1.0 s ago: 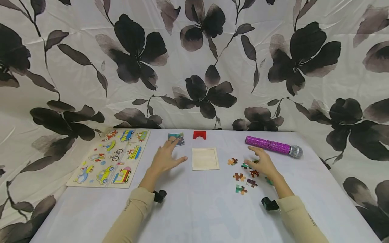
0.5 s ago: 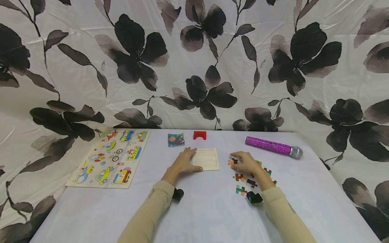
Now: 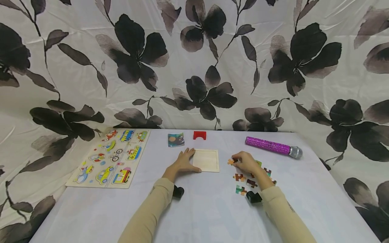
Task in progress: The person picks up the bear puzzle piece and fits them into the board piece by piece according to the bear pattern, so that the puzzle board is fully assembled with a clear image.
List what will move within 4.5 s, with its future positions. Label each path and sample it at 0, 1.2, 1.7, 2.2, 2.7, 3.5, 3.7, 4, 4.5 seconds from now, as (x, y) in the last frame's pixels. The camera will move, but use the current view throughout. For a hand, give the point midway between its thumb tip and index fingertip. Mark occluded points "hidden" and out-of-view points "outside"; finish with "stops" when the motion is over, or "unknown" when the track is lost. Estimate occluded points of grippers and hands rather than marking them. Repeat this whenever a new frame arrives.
orange and brown puzzle piece: (232, 161) (218, 147) (211, 155) (208, 164) (206, 169) (207, 165) stops
right hand: (227, 160) (215, 147) (208, 151) (203, 163) (201, 168) (203, 164) (204, 163) (218, 158) (252, 162)

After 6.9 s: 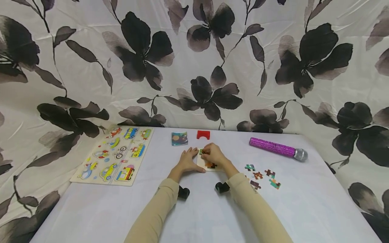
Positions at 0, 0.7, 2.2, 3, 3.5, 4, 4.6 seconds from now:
teal corner puzzle piece: (250, 167) (250, 167) (250, 167) (250, 167) (250, 167) (247, 150) (238, 149)
right hand: (196, 153) (196, 155) (197, 153) (237, 158) (245, 166) (244, 151) (235, 149)

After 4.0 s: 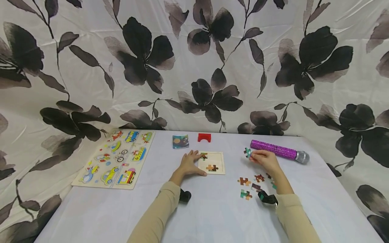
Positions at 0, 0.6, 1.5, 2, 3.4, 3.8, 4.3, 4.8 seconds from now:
teal corner puzzle piece: (248, 153) (239, 151) (220, 165) (220, 167) stops
right hand: (245, 153) (236, 151) (216, 162) (214, 165) (213, 168) (213, 167) (218, 164) (227, 167)

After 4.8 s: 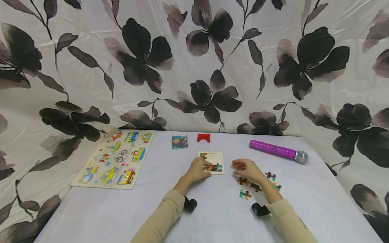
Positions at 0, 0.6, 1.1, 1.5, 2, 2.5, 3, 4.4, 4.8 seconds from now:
brown and tan puzzle piece: (243, 181) (242, 180) (243, 176) (239, 160) (232, 148) (229, 145) (211, 151) (209, 157) (210, 158)
left hand: (206, 168) (198, 159) (196, 159) (197, 163) (196, 163) unknown
right hand: (227, 166) (237, 180) (238, 176) (236, 160) (231, 149) (224, 145) (207, 151) (205, 154) (204, 158)

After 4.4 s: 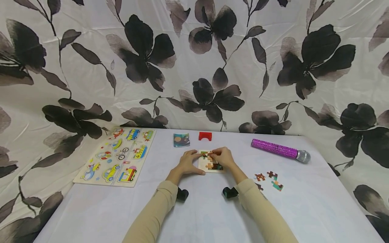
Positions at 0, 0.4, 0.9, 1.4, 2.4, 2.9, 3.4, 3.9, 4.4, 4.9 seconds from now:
right hand: (206, 153) (205, 157) (205, 158) (205, 157) (205, 161) (205, 161) (205, 156) stops

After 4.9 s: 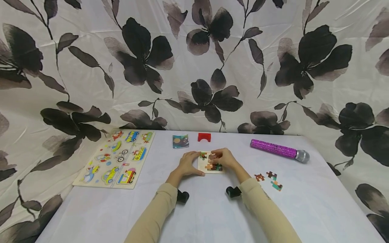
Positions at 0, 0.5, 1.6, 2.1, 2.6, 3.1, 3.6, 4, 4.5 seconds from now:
right hand: (206, 156) (207, 153) (205, 157) (202, 159) (203, 160) (203, 159) (202, 160) (204, 161) (217, 157)

